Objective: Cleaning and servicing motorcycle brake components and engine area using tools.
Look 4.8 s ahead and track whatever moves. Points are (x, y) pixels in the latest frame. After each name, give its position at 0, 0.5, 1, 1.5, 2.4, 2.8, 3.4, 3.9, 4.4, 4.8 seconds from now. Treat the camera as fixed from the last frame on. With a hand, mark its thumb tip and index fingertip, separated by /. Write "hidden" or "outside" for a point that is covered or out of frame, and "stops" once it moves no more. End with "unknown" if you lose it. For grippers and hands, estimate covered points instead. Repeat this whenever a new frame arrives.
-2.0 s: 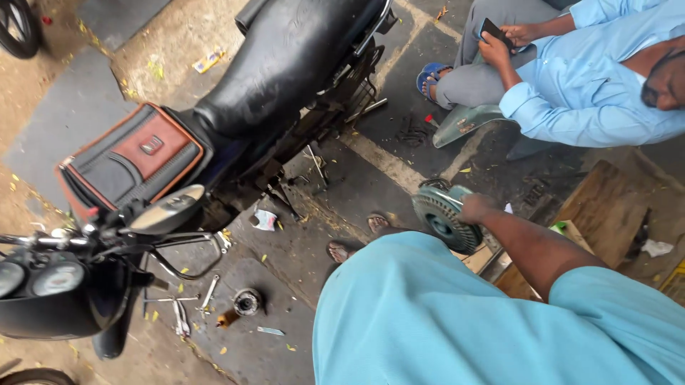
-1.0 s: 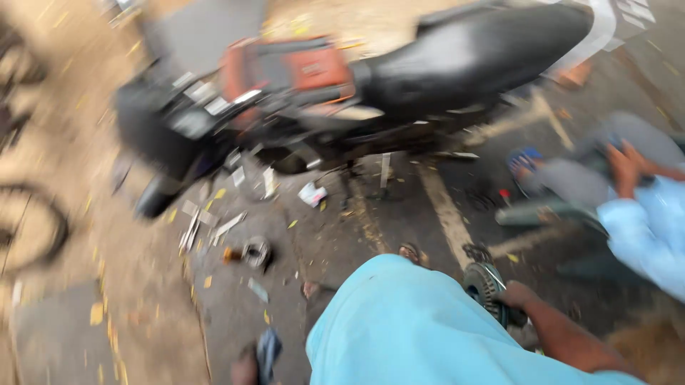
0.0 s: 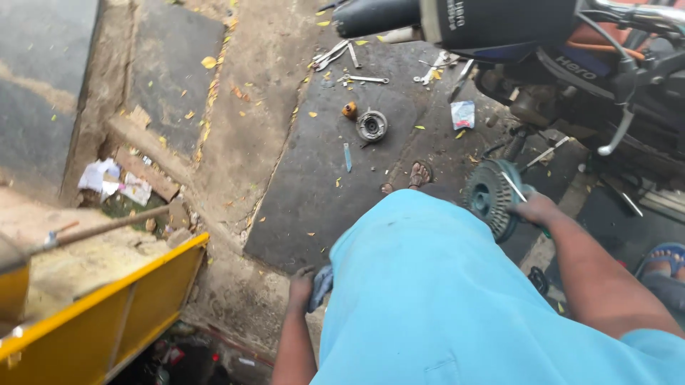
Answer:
round green ribbed plastic stool: (492, 199) (457, 190) (353, 219) (285, 248) (304, 149) (289, 117) (282, 122) (282, 122) hidden hidden
green-handled screwdriver: (519, 194) (488, 193) (381, 241) (317, 235) hidden hidden (286, 113) (359, 138) (381, 142) (482, 225)
blue-grey rag: (321, 287) (247, 206) (196, 83) (193, 62) (242, 54) (305, 99) (333, 81) (344, 87) (358, 87) (360, 87)
left hand: (312, 271)/(314, 265) (243, 188)/(250, 186) (193, 67)/(204, 70) (202, 45)/(211, 49) (252, 44)/(261, 49) (314, 93)/(316, 95) (341, 70)/(346, 74) (353, 78)/(359, 79) (365, 78)/(373, 78) (368, 78)/(376, 77)
right hand: (505, 207)/(515, 197) (466, 202)/(483, 201) (358, 239)/(375, 248) (300, 233)/(309, 240) (289, 159)/(293, 156) (264, 123)/(267, 120) (284, 130)/(286, 130) (348, 140)/(350, 141) (411, 161)/(413, 162) (475, 240)/(476, 247)

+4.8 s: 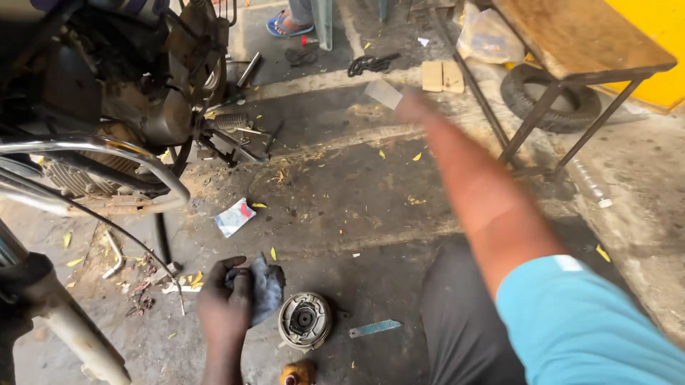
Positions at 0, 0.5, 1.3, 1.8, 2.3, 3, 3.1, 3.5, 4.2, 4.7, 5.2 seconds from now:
green-handled screwdriver: (390, 98) (452, 215) hidden hidden hidden (306, 233) (287, 252) (285, 262) (280, 278) (270, 286) (276, 282)
blue-grey rag: (264, 289) (267, 295) (248, 293) (253, 312) (263, 367) (283, 352) (280, 352) (292, 331) (280, 342) (289, 340) (288, 344)
small metal clip: hidden hidden hidden hidden hidden (288, 255) (273, 278) (272, 288) (270, 303) stops
left hand: (242, 272)/(241, 262) (243, 275)/(240, 263) (219, 277)/(216, 264) (229, 298)/(225, 280) (262, 342)/(257, 313) (265, 313)/(263, 288) (268, 313)/(262, 289) (275, 301)/(276, 300) (270, 311)/(271, 303) (260, 307)/(271, 310) (277, 312)/(276, 310)
right hand: (409, 91)/(416, 89) (632, 3)/(621, 20) (553, 284)/(547, 283) (498, 305)/(494, 304) (467, 276)/(463, 277) (297, 262)/(287, 250) (279, 281)/(271, 271) (279, 297)/(274, 291) (276, 311)/(270, 297) (273, 317)/(268, 299) (277, 308)/(271, 296)

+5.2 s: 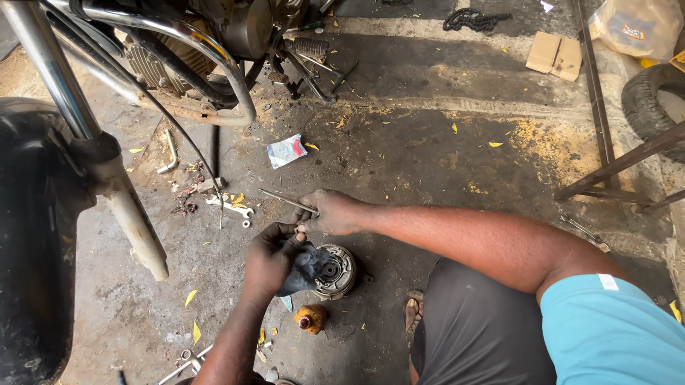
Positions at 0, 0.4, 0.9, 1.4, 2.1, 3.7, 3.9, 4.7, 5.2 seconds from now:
green-handled screwdriver: (305, 209) (299, 213) (331, 228) (320, 242) (363, 211) (374, 235) (372, 233) (361, 241) (356, 231)
blue-grey rag: (306, 267) (306, 270) (280, 304) (284, 242) (243, 238) hidden hidden (192, 236) (209, 242)
left hand: (302, 237)/(300, 235) (294, 235)/(300, 238) (302, 264)/(291, 259) (263, 224)/(264, 220) (216, 215)/(215, 225) unknown
right hand: (302, 232)/(298, 221) (300, 239)/(298, 229) (359, 226)/(356, 224) (336, 240)/(319, 237) (380, 212)/(369, 208) (389, 233)/(380, 225) (388, 232)/(378, 225) (375, 237)/(370, 235) (365, 235)/(362, 228)

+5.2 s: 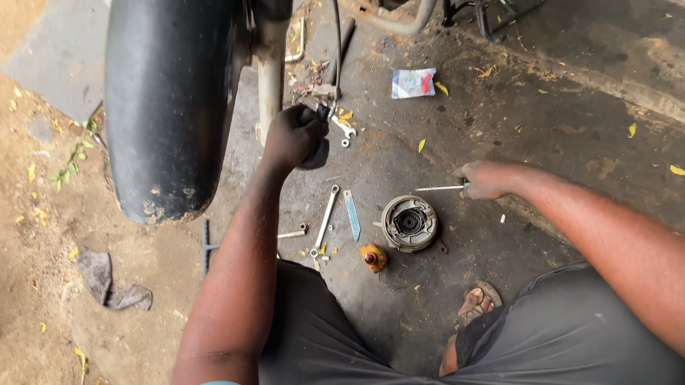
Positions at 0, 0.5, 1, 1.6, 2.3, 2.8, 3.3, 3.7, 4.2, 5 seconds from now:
green-handled screwdriver: (455, 187) (487, 93) (473, 14) outside outside outside outside outside outside outside
blue-grey rag: (315, 139) (326, 124) hidden hidden hidden hidden outside outside outside outside
left hand: (321, 126)/(317, 126) (328, 113)/(328, 106) outside outside outside outside outside outside outside outside
right hand: (463, 196)/(462, 187) (512, 109)/(496, 90) unknown

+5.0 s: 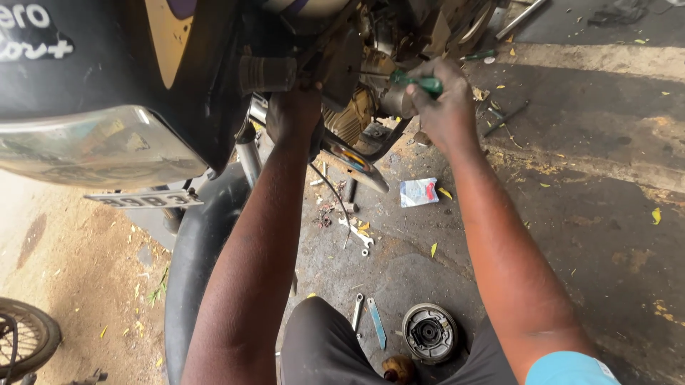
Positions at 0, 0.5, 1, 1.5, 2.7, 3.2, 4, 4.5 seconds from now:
green-handled screwdriver: (399, 78) (402, 75) (403, 77) (403, 78) (381, 76) (380, 72) (381, 72) (385, 69)
blue-grey rag: (317, 137) (319, 131) (318, 128) (320, 126) (289, 131) (294, 129) (308, 125) (315, 126)
left hand: (319, 84)/(308, 85) (324, 88)/(297, 81) (318, 80)/(293, 82) (325, 83)/(298, 82) (298, 84)/(281, 81) (301, 82)/(283, 86) (304, 81)/(282, 82) (295, 81)/(283, 79)
right hand: (408, 79)/(418, 82) (416, 80)/(429, 73) (422, 81)/(440, 80) (421, 78)/(439, 84) (398, 81)/(415, 88) (396, 73)/(412, 76) (394, 83)/(398, 69) (410, 89)/(417, 90)

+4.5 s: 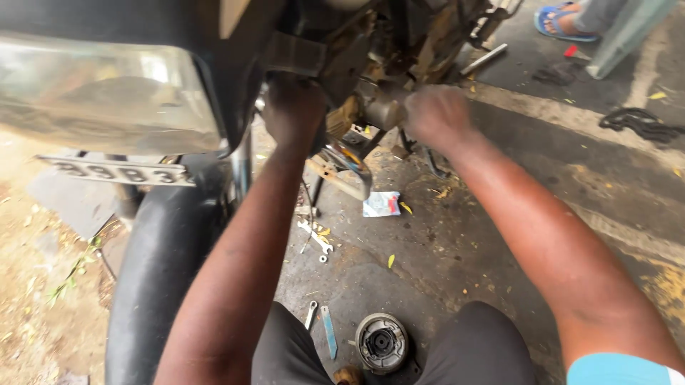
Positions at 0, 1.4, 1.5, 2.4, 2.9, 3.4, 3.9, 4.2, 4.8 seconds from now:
green-handled screwdriver: (394, 91) hidden hidden (388, 239) (432, 339) (420, 341) (411, 326) (382, 332) (404, 320)
blue-grey rag: (319, 133) (324, 133) (320, 134) (351, 213) (403, 337) (359, 309) (355, 307) (371, 318) (392, 333)
left hand: (308, 85)/(294, 82) (311, 83)/(301, 83) (310, 80)/(296, 81) (339, 182)/(331, 178) (414, 306)/(409, 309) (347, 279)/(354, 281) (343, 278)/(342, 274) (345, 281)/(362, 278) (377, 296)/(391, 293)
right hand: (415, 112)/(419, 114) (394, 117)/(395, 123) (398, 169)/(398, 175) (390, 248)/(397, 243) (433, 350)/(429, 329) (426, 356)/(424, 337) (425, 342)/(419, 319) (390, 349)/(390, 314) (391, 347)/(398, 309)

